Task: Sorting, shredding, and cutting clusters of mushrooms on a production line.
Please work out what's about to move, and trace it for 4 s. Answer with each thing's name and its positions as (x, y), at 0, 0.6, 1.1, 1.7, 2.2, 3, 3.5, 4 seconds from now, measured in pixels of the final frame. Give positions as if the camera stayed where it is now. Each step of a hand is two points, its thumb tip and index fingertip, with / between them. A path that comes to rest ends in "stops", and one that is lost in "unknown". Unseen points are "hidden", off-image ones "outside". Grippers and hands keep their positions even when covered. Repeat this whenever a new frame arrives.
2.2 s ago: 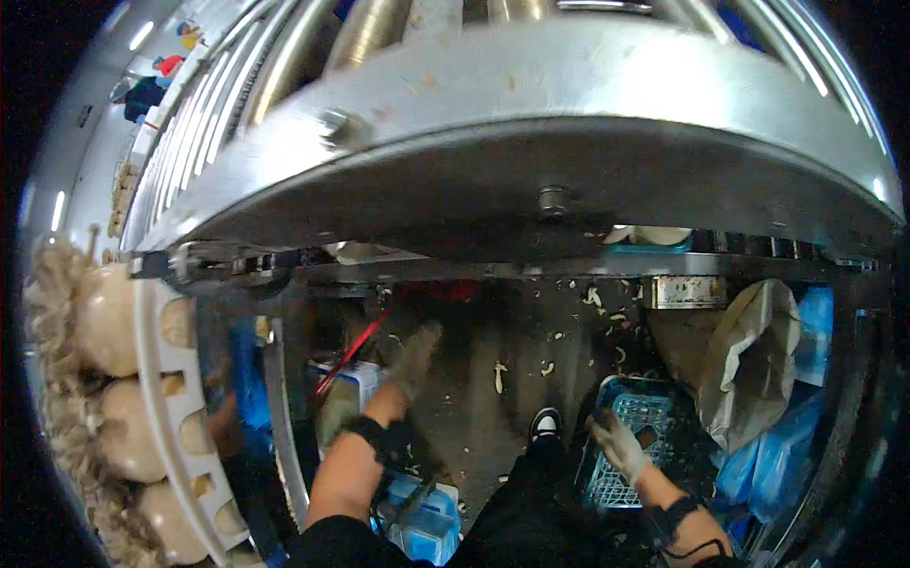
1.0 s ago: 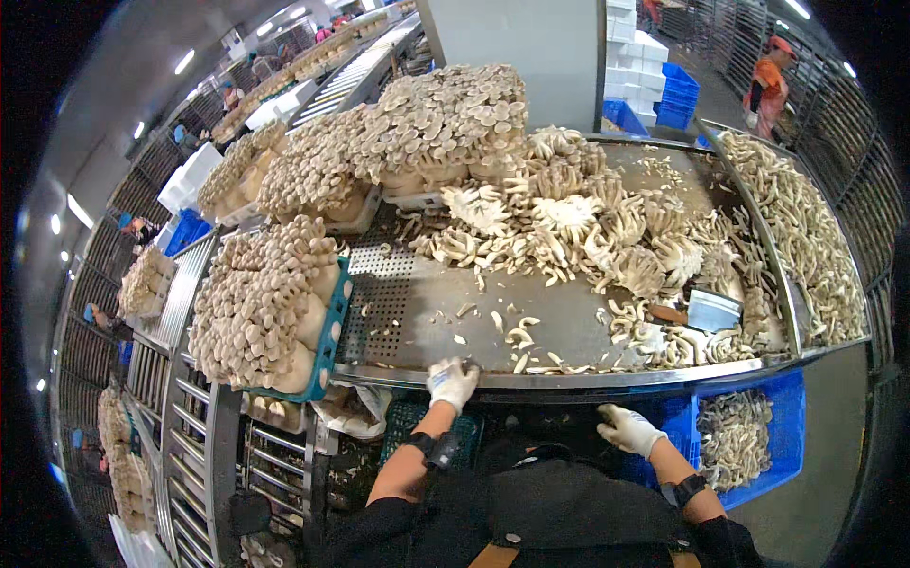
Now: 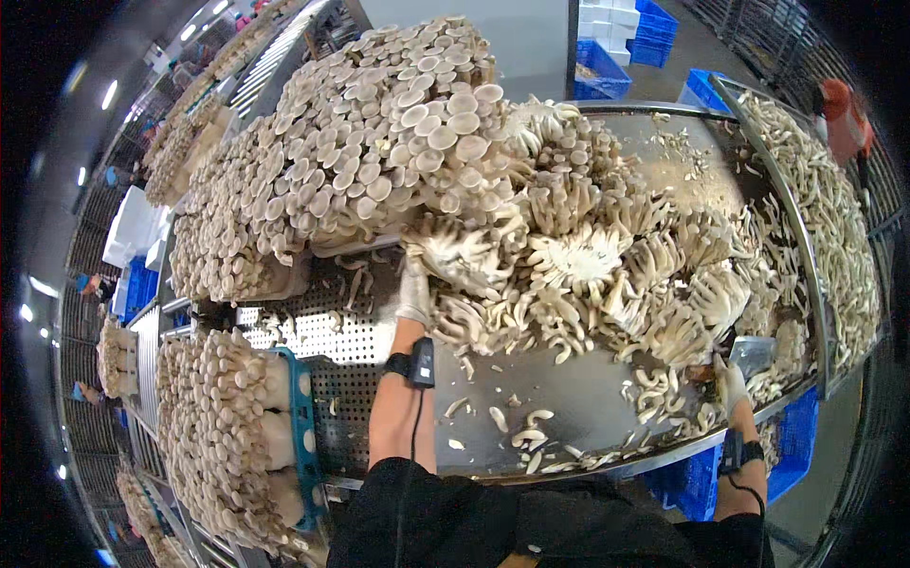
cleaver with wooden handle: (746, 356) (829, 371) (680, 309) hidden hidden (440, 266) (490, 304) (426, 335)
large mushroom cluster with curved stems: (462, 253) (704, 232) hidden hidden hidden hidden (714, 264) (714, 264)
mushroom cluster with flat white cut base: (576, 258) (757, 277) hidden hidden hidden hidden (772, 275) (772, 275)
left hand: (410, 255)/(425, 249) (678, 255)/(661, 243) (536, 394)/(519, 372) (401, 435)/(387, 422) (420, 398)/(412, 383) (387, 398)/(365, 387) (493, 387)/(520, 385) (516, 377)/(489, 337)
right hand: (716, 355)/(709, 356) (785, 418)/(793, 406) (684, 396)/(680, 373) (405, 237)/(391, 234) unknown

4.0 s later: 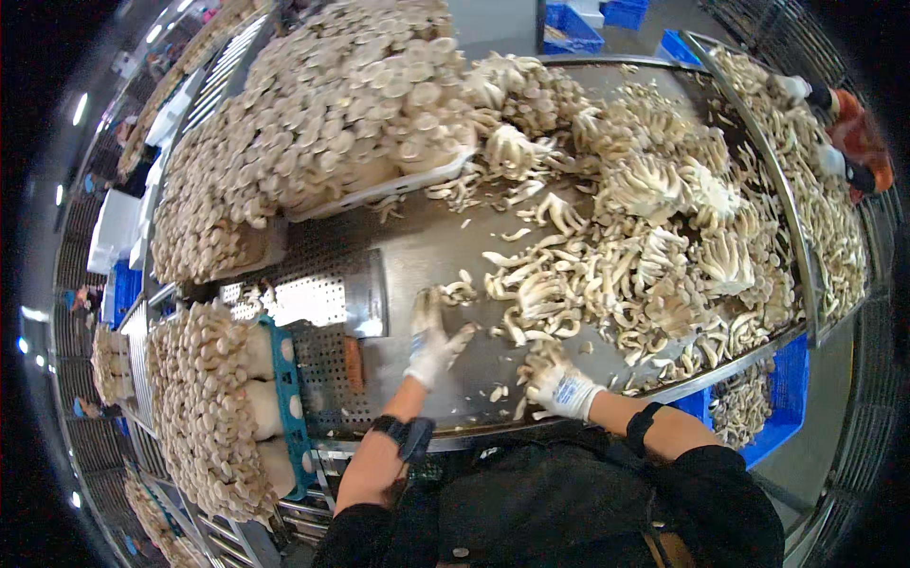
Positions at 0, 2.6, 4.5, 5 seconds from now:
left hand: (464, 332)/(431, 296) (651, 326)/(634, 285) (587, 329)/(592, 286) (586, 314)/(583, 295)
right hand: (538, 399)/(531, 390) (721, 306)/(702, 282) (612, 335)/(610, 316) (602, 316)/(595, 301)

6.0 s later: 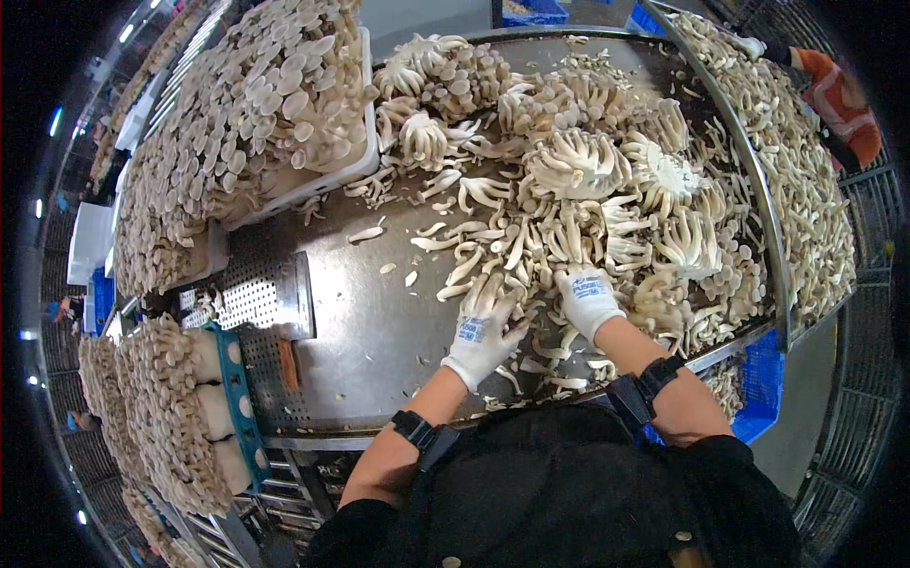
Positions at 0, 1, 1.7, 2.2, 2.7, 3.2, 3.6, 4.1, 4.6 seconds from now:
small loose mushroom cluster: (626, 234) (626, 234) (626, 234) (626, 234) (628, 243) (586, 299) (572, 306) (598, 327) (610, 331)
left hand: (521, 327)/(514, 291) (609, 261)/(575, 213) (548, 309)/(546, 297) (554, 288)/(542, 271) (644, 295)/(636, 250) (589, 321)/(578, 298) (589, 337)/(583, 310) (588, 366)/(591, 329) (611, 346)/(598, 319)
right hand: (570, 290)/(569, 284) (731, 384)/(736, 371) (581, 321)/(582, 294) (616, 355)/(612, 338) (635, 394)/(624, 372) (597, 355)/(598, 323) (618, 328)/(613, 308) (621, 342)/(605, 312) (615, 331)/(605, 316)

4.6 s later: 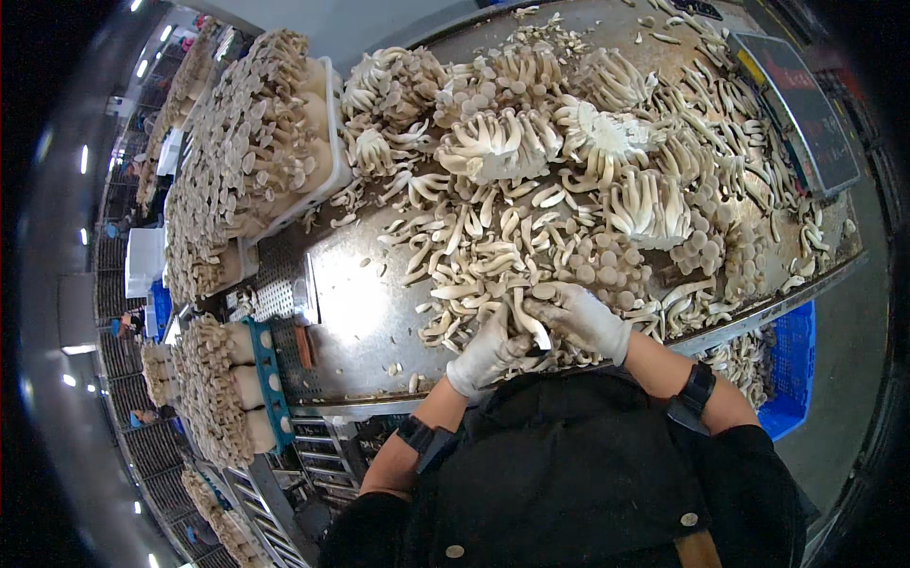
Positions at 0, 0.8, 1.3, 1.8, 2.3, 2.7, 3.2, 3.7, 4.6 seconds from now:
mushroom cluster with round brown caps: (604, 266) (604, 266) (604, 266) (604, 266) (549, 259) (501, 251) (502, 250) (508, 268) (494, 281)
small loose mushroom cluster: (523, 312) (492, 286) hidden hidden hidden hidden hidden hidden hidden
left hand: (534, 328)/(528, 300) (501, 295)/(497, 279) (509, 308)/(498, 285) (570, 364)/(584, 345) (545, 294)/(536, 264) (479, 263)/(501, 246) (490, 271)/(503, 252) (521, 288)/(514, 252) (474, 293)/(477, 276)
right hand: (533, 312)/(525, 297) (547, 293)/(540, 275) (566, 284)/(552, 271) (673, 350)/(680, 295) (558, 286)/(572, 245) (587, 258)/(591, 232) (543, 304)/(543, 278) (532, 297)/(536, 266) (533, 297)/(536, 242)

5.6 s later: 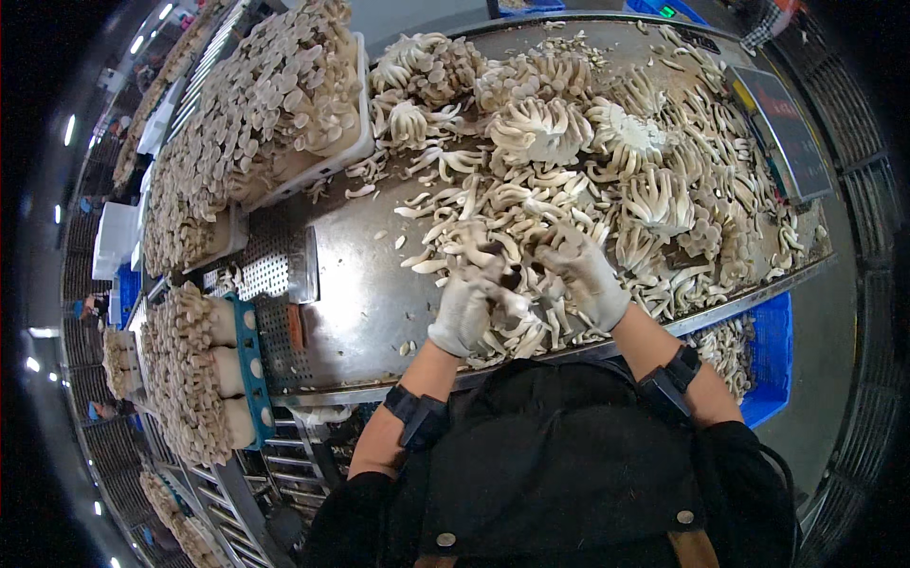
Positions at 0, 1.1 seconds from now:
left hand: (487, 270)/(497, 252) (515, 315)/(517, 276)
right hand: (536, 253)/(533, 222) (570, 412)/(571, 410)

